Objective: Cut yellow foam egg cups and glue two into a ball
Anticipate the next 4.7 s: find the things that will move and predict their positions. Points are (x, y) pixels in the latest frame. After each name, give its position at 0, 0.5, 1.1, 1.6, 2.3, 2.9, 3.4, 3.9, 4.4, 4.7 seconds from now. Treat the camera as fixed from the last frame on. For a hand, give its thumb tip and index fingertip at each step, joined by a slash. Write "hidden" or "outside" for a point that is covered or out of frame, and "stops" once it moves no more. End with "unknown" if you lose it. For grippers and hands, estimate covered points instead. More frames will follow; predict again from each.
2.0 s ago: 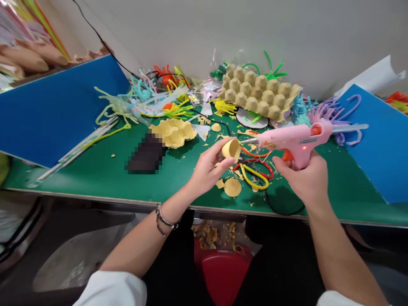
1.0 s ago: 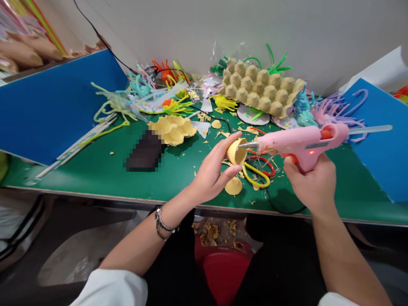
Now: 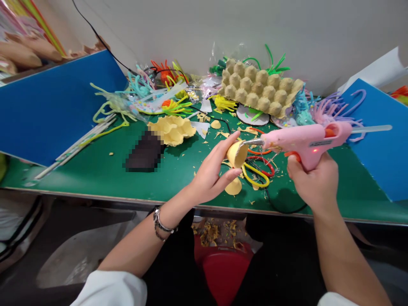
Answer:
pink hot glue gun: (307, 141) (305, 140) (305, 139) (304, 139) (306, 138) (307, 136) (307, 146) (297, 149) stops
left hand: (242, 175)/(243, 132) (241, 176)/(241, 132) (243, 177)/(243, 129) (243, 176)/(244, 129) (243, 175)/(244, 130) (239, 168)/(238, 128) (235, 166)/(242, 134) (239, 169)/(232, 146) stops
right hand: (288, 157)/(296, 164) (288, 157)/(295, 164) (290, 156)/(293, 160) (289, 156)/(291, 156) (290, 155)/(293, 158) (284, 153)/(300, 154) (278, 162)/(295, 171) (275, 165)/(292, 171) (278, 164)/(294, 172) (280, 163)/(294, 171)

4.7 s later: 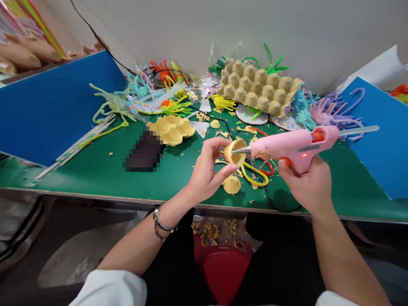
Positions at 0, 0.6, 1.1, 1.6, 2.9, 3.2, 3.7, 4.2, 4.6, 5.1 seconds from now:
pink hot glue gun: (297, 146) (302, 144) (306, 141) (306, 139) (304, 139) (304, 140) (303, 141) stops
yellow egg cup: (235, 152) (236, 153) (237, 154) (236, 153) (232, 149) (232, 148) (231, 147) (230, 145) stops
left hand: (237, 169)/(231, 146) (238, 172)/(232, 147) (239, 176)/(233, 148) (239, 176)/(233, 148) (234, 172)/(227, 143) (234, 172)/(225, 144) (232, 171)/(224, 143) (232, 169)/(224, 142) (231, 167)/(219, 141) (229, 166)/(221, 140)
right hand: (278, 162)/(293, 170) (281, 159)/(294, 166) (288, 158)/(297, 163) (288, 157)/(297, 163) (283, 157)/(296, 161) (287, 157)/(300, 161) (288, 158)/(299, 162) (287, 160)/(296, 160) (287, 159)/(297, 160) (280, 160)/(297, 164)

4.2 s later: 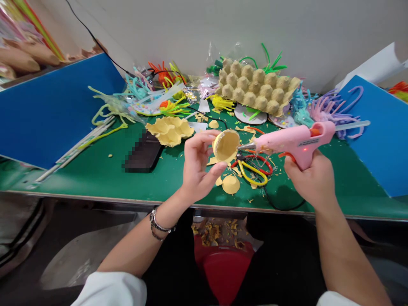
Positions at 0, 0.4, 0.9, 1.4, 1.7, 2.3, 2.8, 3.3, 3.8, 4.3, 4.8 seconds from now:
pink hot glue gun: (298, 141) (296, 142) (299, 142) (298, 142) (299, 140) (298, 142) (294, 145) (293, 147) (291, 148) (294, 146) (298, 143)
right hand: (284, 159)/(294, 159) (285, 159)/(295, 159) (278, 160)/(295, 163) (282, 158)/(295, 160) (284, 157)/(296, 159) (284, 158)/(296, 160) (281, 161)/(295, 163) (273, 164)/(292, 169) (277, 163)/(293, 167) (280, 161)/(296, 164) (283, 159)/(298, 162)

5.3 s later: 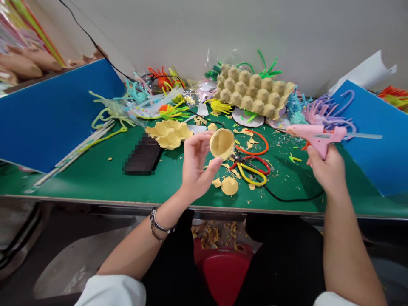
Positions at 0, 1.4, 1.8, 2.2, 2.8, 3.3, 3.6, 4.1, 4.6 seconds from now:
pink hot glue gun: (317, 137) (309, 149) stops
yellow egg cup: (222, 144) (219, 139) (223, 143) (224, 146) (226, 151) (228, 151) (229, 153) (233, 156) (235, 159)
yellow egg cup: (229, 185) (228, 189) (252, 180) (245, 150) (238, 152) (241, 152) (242, 153) (247, 157) (250, 160)
left hand: (223, 164)/(213, 138) (227, 155)/(214, 137) (231, 156)/(218, 140) (234, 163)/(220, 143) (239, 170)/(226, 148) (233, 170)/(227, 149) (229, 166)/(228, 150) (234, 171)/(233, 149) (237, 176)/(237, 149)
right hand: (307, 149)/(310, 147) (229, 196)/(225, 185) (245, 186)/(245, 173) (240, 161)/(248, 143) (237, 162)/(242, 146) (238, 163)/(244, 146) (240, 165)/(244, 147) (249, 166)/(250, 154) (248, 171)/(251, 154)

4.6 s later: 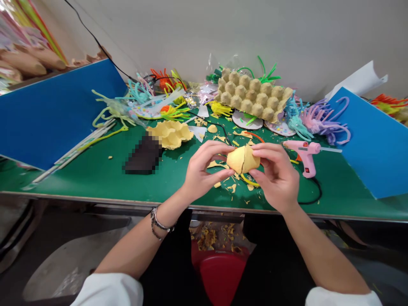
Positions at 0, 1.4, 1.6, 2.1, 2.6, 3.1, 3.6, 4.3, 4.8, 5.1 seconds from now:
yellow egg cup: (235, 160) (236, 161) (237, 160) (238, 159) (240, 161) (241, 164) (242, 167) (243, 166) (259, 169) (258, 173)
yellow egg cup: (251, 158) (251, 159) (252, 159) (253, 157) (254, 159) (255, 162) (255, 165) (253, 159) (260, 157) (258, 158)
left hand: (237, 176)/(238, 150) (238, 177)/(238, 154) (237, 175)/(239, 155) (238, 172)/(238, 154) (240, 173)/(243, 159) (239, 174)/(247, 163) (240, 178)/(247, 167) (243, 179)/(241, 162) (239, 172)/(223, 142) (239, 172)/(233, 164)
right hand: (247, 171)/(251, 155) (249, 171)/(251, 158) (250, 172)/(251, 160) (250, 170)/(254, 152) (252, 170)/(253, 155) (251, 174)/(253, 158) (252, 176)/(253, 160) (246, 190)/(249, 156) (248, 176)/(257, 148) (253, 181)/(264, 153)

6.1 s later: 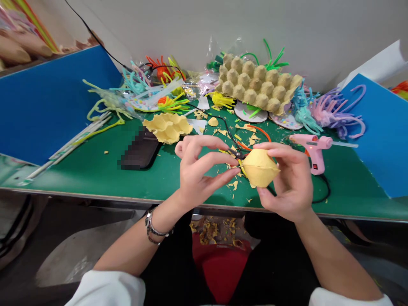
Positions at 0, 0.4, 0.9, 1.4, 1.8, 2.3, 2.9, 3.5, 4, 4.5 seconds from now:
yellow egg cup: (260, 176) (260, 177) (260, 174) (281, 149) (273, 152) (259, 161) (246, 166) (252, 161) stops
yellow egg cup: (260, 158) (260, 159) (260, 157) (283, 138) (275, 142) (258, 153) (246, 158) (252, 153) stops
yellow egg carton scraps: (219, 183) (219, 183) (219, 183) (219, 183) (217, 179) (215, 176) (210, 183) (246, 221) hidden hidden
left hand: (241, 168)/(235, 164) (239, 166)/(237, 165) (233, 162)/(231, 164) (231, 174)/(224, 177) (231, 227)/(212, 222) (222, 183)/(222, 161) (219, 190)/(221, 180) (230, 227)/(230, 221) (139, 140)/(131, 131) (142, 156)/(130, 138)
right hand: (253, 184)/(265, 158) (251, 184)/(263, 157) (255, 183)/(265, 154) (275, 158)/(289, 135) (267, 162)/(279, 138) (257, 165)/(262, 144) (249, 165)/(246, 150) (257, 156)/(253, 146) stops

